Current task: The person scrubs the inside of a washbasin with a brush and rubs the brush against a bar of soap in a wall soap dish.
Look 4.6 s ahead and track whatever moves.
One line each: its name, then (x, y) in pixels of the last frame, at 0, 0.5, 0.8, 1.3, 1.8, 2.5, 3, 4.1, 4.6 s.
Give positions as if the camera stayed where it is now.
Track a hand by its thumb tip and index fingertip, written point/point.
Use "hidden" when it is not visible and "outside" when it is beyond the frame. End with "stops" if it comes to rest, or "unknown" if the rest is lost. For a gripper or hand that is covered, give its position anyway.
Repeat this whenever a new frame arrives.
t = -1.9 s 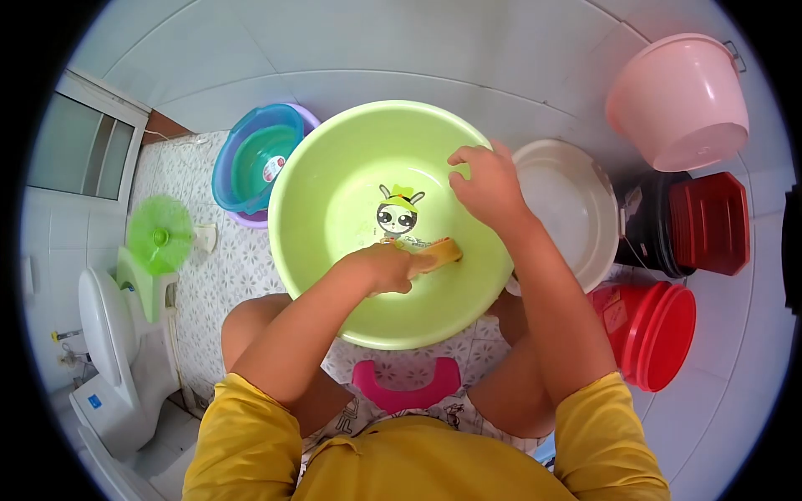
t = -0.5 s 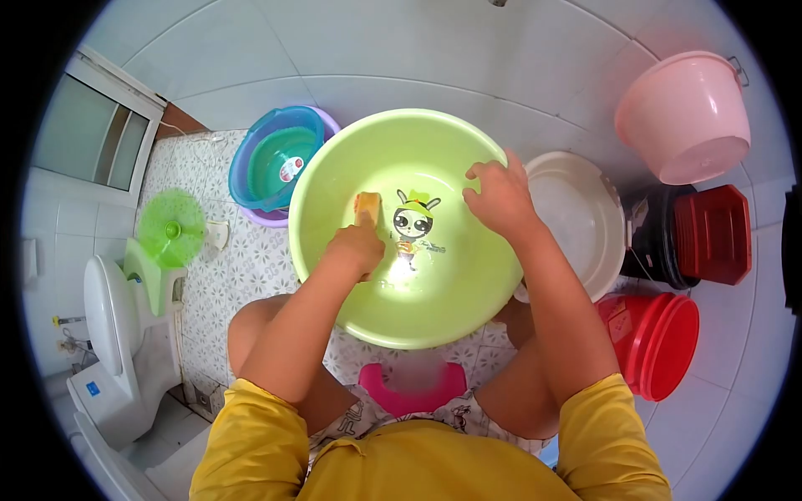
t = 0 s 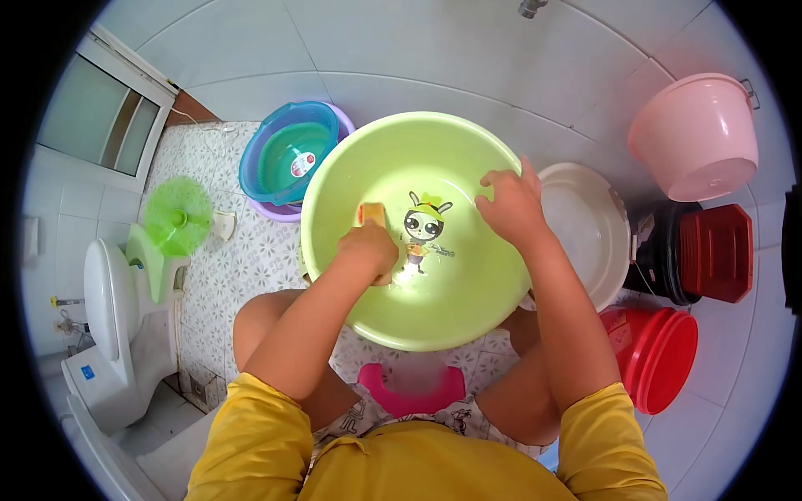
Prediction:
orange scrub brush: (375, 239) (405, 224) (385, 239) (433, 232) (388, 237) (426, 229) (430, 226) (439, 221) (434, 218)
left hand: (385, 250)/(370, 221) (418, 249)/(399, 205) (405, 249)/(368, 214) (434, 263)/(444, 222) (406, 252)/(372, 211) (437, 253)/(415, 216) (428, 264)/(425, 243) (421, 360)/(434, 327) (420, 358)/(455, 315)
right hand: (487, 200)/(488, 184) (484, 199)/(489, 182) (479, 200)/(487, 182) (484, 203)/(488, 187) (483, 199)/(487, 184) (415, 221)/(426, 199) (419, 222)/(429, 201) (436, 237)/(436, 198) (432, 231)/(430, 190)

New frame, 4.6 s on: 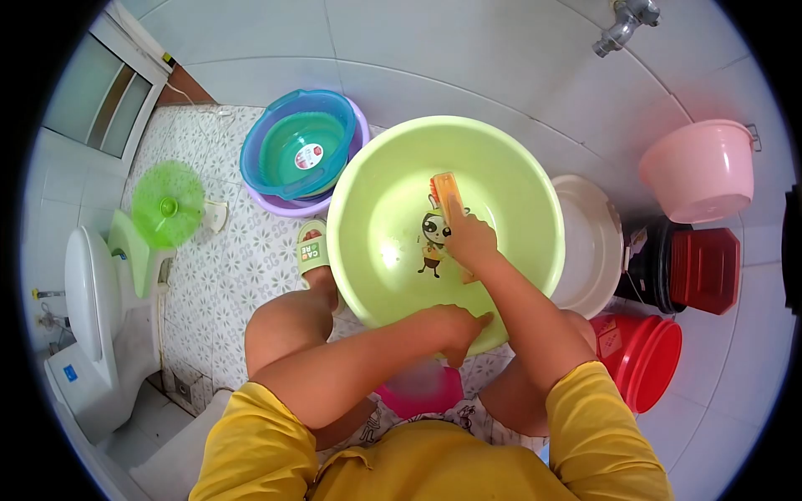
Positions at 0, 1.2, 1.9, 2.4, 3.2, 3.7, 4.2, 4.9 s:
orange scrub brush: (456, 225) (425, 232) (458, 231) (444, 234) (468, 236) (457, 236) (436, 240) (442, 237)
left hand: (451, 365)/(480, 322) (446, 361)/(481, 326) (444, 360)/(483, 314) (443, 344)/(479, 315) (435, 349)/(476, 317) (436, 352)/(475, 317) (478, 334)/(472, 313) (440, 310)/(436, 302)
right hand: (454, 238)/(454, 197) (432, 248)/(416, 206) (450, 238)/(455, 197) (445, 252)/(445, 204) (457, 246)/(474, 204) (451, 251)/(461, 205) (448, 262)/(423, 224) (447, 261)/(441, 216)

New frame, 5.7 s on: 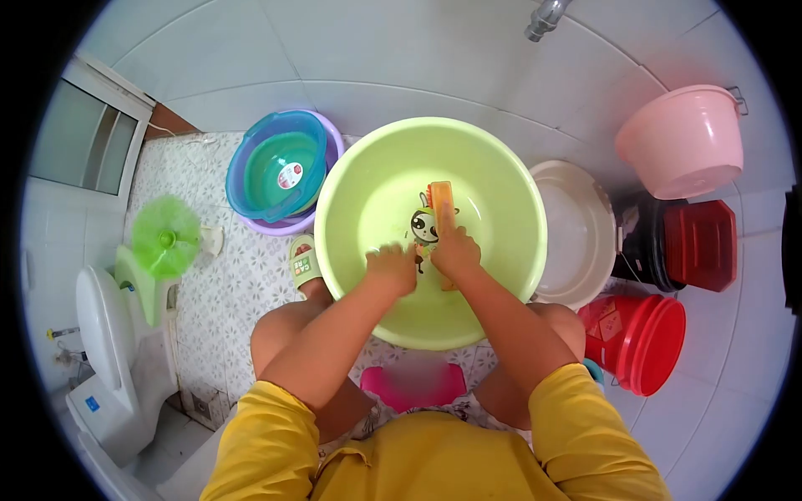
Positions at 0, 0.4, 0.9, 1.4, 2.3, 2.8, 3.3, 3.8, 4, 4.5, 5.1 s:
orange scrub brush: (445, 232) (453, 225) (411, 233) (405, 233) (384, 234) (444, 232) (390, 225) (433, 254) (394, 230) (449, 272) (429, 276)
left hand: (406, 276)/(410, 245) (391, 282)/(395, 270) (374, 249)/(377, 234) (384, 260)/(383, 259) (397, 256)/(380, 211) (449, 256)/(458, 220) (402, 239)/(397, 199) (435, 283)/(445, 248) (406, 250)/(402, 214) (440, 297)/(460, 264) (426, 306)/(437, 268)
right hand: (437, 251)/(453, 201) (448, 234)/(455, 195) (418, 260)/(399, 224) (412, 252)/(404, 212) (447, 287)/(450, 254) (451, 297)/(444, 262) (441, 297)/(439, 259) (424, 321)/(426, 317) (423, 323)/(427, 319) (500, 233)/(496, 228) (481, 241)/(476, 236)

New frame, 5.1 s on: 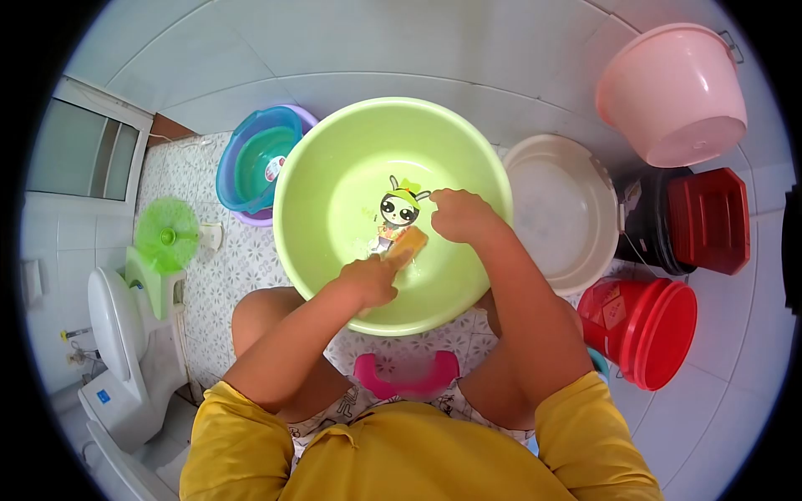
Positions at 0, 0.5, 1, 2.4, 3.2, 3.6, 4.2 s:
orange scrub brush: (393, 257) (345, 224) (359, 227) (379, 202) (394, 261) (350, 217) (370, 213)
left hand: (389, 287)/(404, 248) (356, 246)/(354, 207) (367, 250)/(370, 213) (385, 228)/(382, 186) (373, 287)/(398, 265) (350, 242)/(353, 203) (366, 238)/(367, 197)
right hand: (442, 216)/(440, 212) (429, 216)/(427, 212) (420, 217)/(421, 210) (443, 203)/(446, 190) (441, 204)/(443, 199) (431, 212)/(434, 208) (418, 219)/(420, 216)

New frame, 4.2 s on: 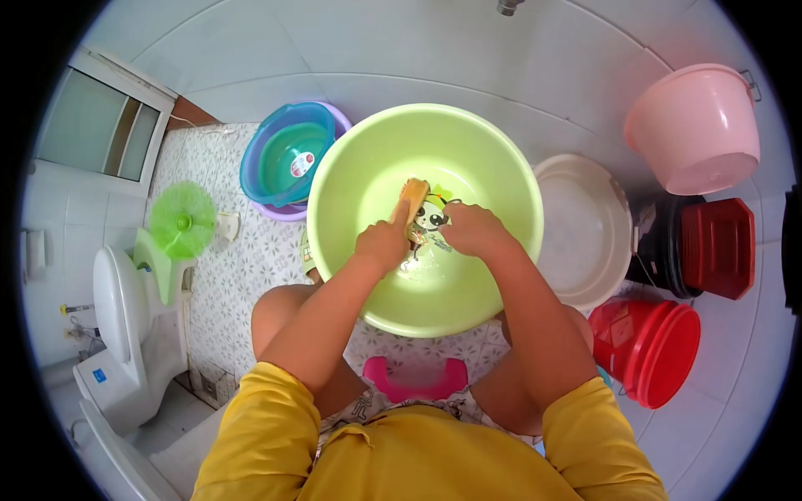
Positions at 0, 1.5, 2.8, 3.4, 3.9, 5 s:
large light green washbasin with cartoon rabbit: (425, 220) (408, 224) (409, 223) (410, 224) (410, 226) (417, 225)
orange scrub brush: (402, 218) (392, 228) (414, 215) (414, 233) (429, 260) (399, 214)
left hand: (397, 242)/(400, 202) (394, 247)/(382, 220) (412, 230)/(415, 201) (405, 250)/(422, 222) (419, 273)/(444, 251) (400, 239)/(406, 207)
right hand: (452, 228)/(452, 225) (459, 262)/(459, 258) (434, 258)/(437, 254) (477, 208)/(476, 200) (479, 193)/(476, 180) (476, 211)/(479, 206)

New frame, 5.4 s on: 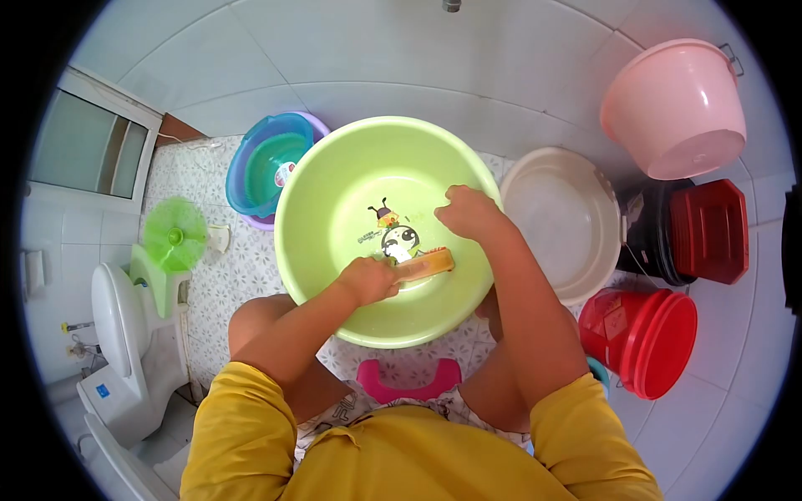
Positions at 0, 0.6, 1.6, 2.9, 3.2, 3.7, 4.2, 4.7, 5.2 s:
orange scrub brush: (409, 269) (417, 252) (369, 212) (377, 213) (422, 228) (419, 247) (387, 214) (405, 238) (415, 259)
left hand: (399, 287)/(424, 264) (410, 274)/(431, 245) (375, 220)/(367, 194) (385, 216)/(375, 189) (420, 239)/(423, 210) (416, 266)/(427, 238) (392, 225)/(389, 197) (404, 256)/(414, 225) (413, 281)/(427, 250)
right hand: (447, 212)/(451, 207) (443, 204)/(452, 200) (447, 186)/(449, 167) (455, 204)/(453, 198) (457, 210)/(455, 204) (442, 211)/(448, 201) (448, 207)/(449, 201) (442, 209)/(445, 202) (437, 209)/(444, 202)

